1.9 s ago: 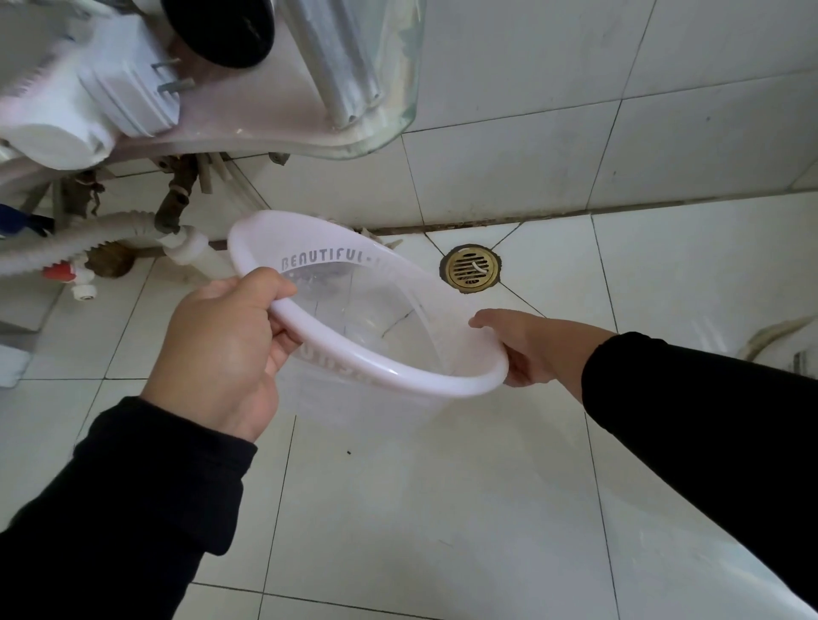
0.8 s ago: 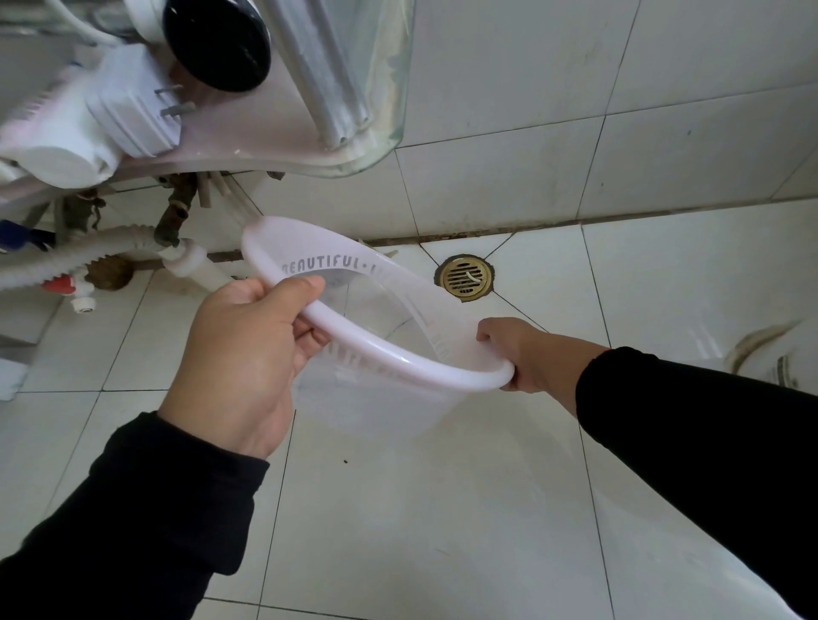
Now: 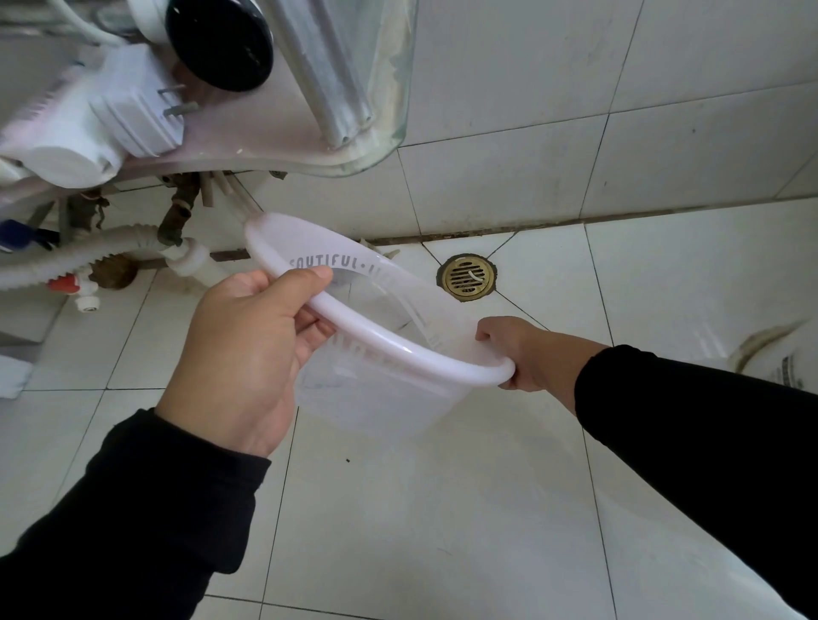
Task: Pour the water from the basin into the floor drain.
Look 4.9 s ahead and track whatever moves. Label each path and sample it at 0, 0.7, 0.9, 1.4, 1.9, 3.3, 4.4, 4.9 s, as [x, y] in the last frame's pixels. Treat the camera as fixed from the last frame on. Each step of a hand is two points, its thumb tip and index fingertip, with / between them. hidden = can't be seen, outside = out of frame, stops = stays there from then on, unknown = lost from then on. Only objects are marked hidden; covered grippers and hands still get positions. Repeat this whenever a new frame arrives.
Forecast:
translucent pink plastic basin: [377, 331] [380, 324] [381, 322] [382, 321] [383, 317] [383, 306] stops
left hand: [324, 267]/[322, 268] [336, 265]/[333, 255] [338, 265]/[333, 254] [342, 261]/[338, 250] [346, 257]/[341, 244] [359, 244]/[355, 231] [384, 253]/[372, 239] [391, 253]/[378, 235]

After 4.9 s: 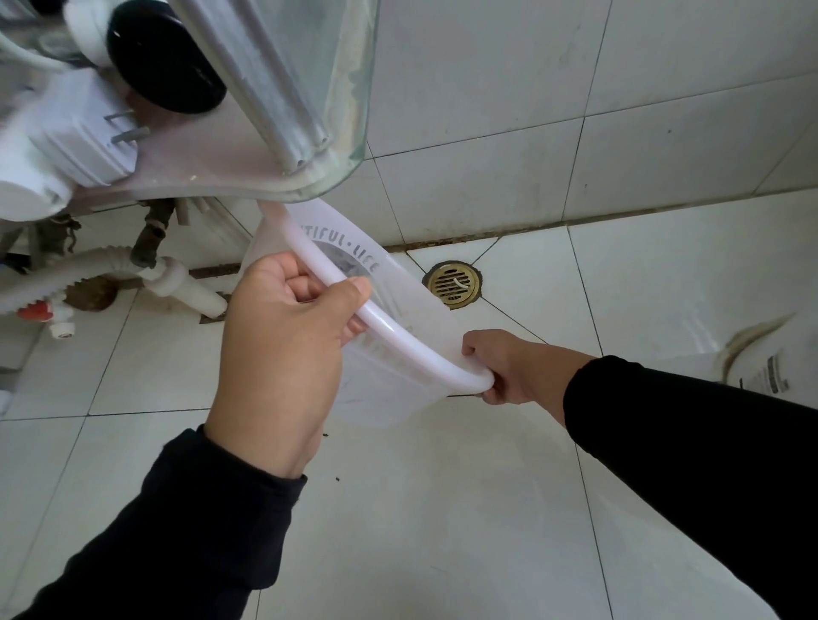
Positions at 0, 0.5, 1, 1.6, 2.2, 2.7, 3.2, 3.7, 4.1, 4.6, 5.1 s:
translucent pink plastic basin: [359, 318] [363, 316] [365, 312] [368, 309] [370, 307] [369, 305] [367, 303] [367, 304] [367, 306] [375, 303] [370, 311]
left hand: [360, 275]/[346, 256] [367, 275]/[350, 256] [375, 271]/[355, 248] [386, 268]/[368, 249] [403, 262]/[374, 245] [407, 259]/[379, 238] [409, 255]/[380, 232] [412, 258]/[384, 242] [415, 256]/[386, 240] [417, 257]/[388, 238] [397, 265]/[367, 246]

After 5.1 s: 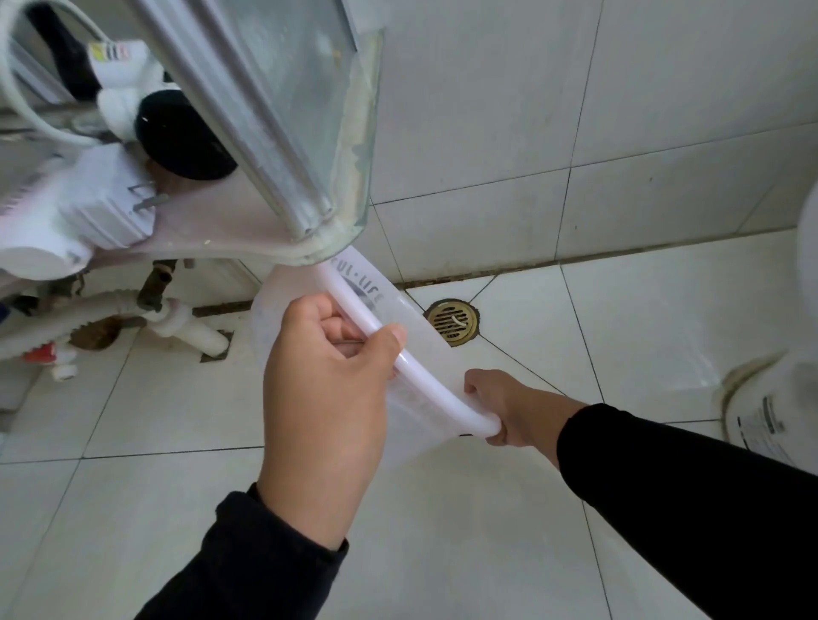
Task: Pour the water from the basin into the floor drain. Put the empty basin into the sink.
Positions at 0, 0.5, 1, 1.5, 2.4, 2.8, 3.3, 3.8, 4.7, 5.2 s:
translucent pink plastic basin: [371, 357] [360, 364] [359, 358] [348, 394] [181, 477] [80, 526] outside hidden hidden hidden
left hand: [397, 320]/[369, 302] [380, 327]/[351, 308] [352, 341]/[330, 330] [292, 385]/[293, 381] [43, 603]/[30, 585] outside outside unknown
right hand: [472, 394]/[473, 398] [469, 394]/[471, 397] [473, 380]/[465, 385] [466, 398]/[463, 402] [320, 359]/[332, 374] [234, 391]/[247, 399] [88, 417]/[117, 423] outside unknown

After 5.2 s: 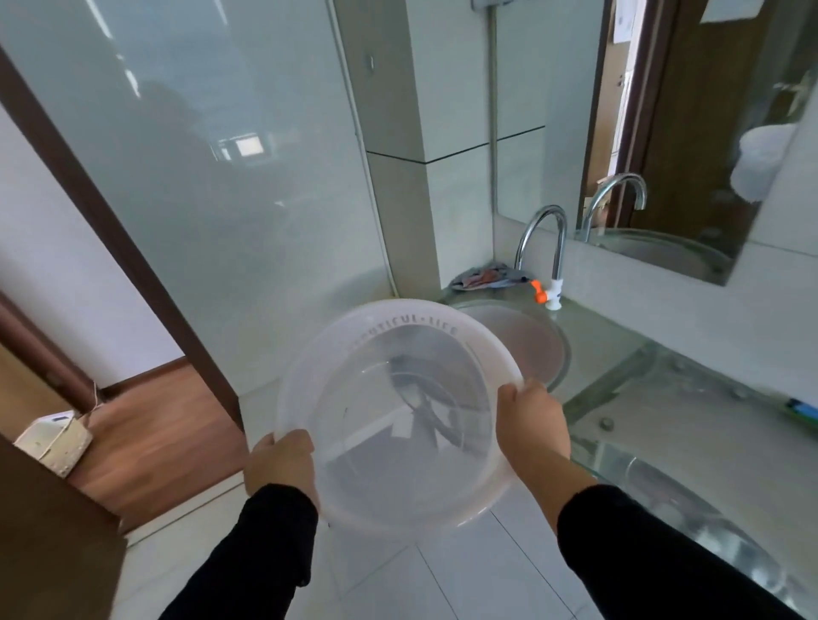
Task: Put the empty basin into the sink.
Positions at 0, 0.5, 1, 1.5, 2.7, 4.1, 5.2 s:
translucent pink plastic basin: [399, 417] [402, 377] [464, 344] [477, 338] [489, 352] [484, 343] [482, 346]
left hand: [312, 442]/[311, 432] [320, 384]/[321, 384] [393, 356]/[394, 357] [413, 347]/[413, 349] [433, 345]/[429, 358] [452, 358]/[419, 348] [438, 327]/[421, 342]
right hand: [517, 389]/[520, 402] [517, 361]/[519, 372] [558, 331]/[559, 340] [559, 325]/[562, 335] [560, 352]/[565, 361] [520, 344]/[548, 331] [525, 337]/[550, 333]

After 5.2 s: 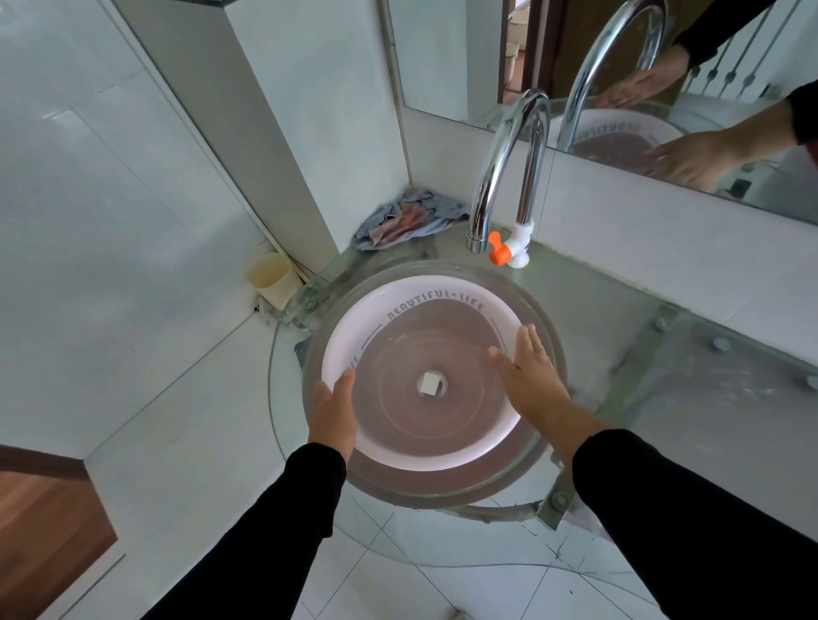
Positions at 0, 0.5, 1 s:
left hand: [347, 365]/[325, 374] [350, 370]/[331, 379] [347, 385]/[326, 387]

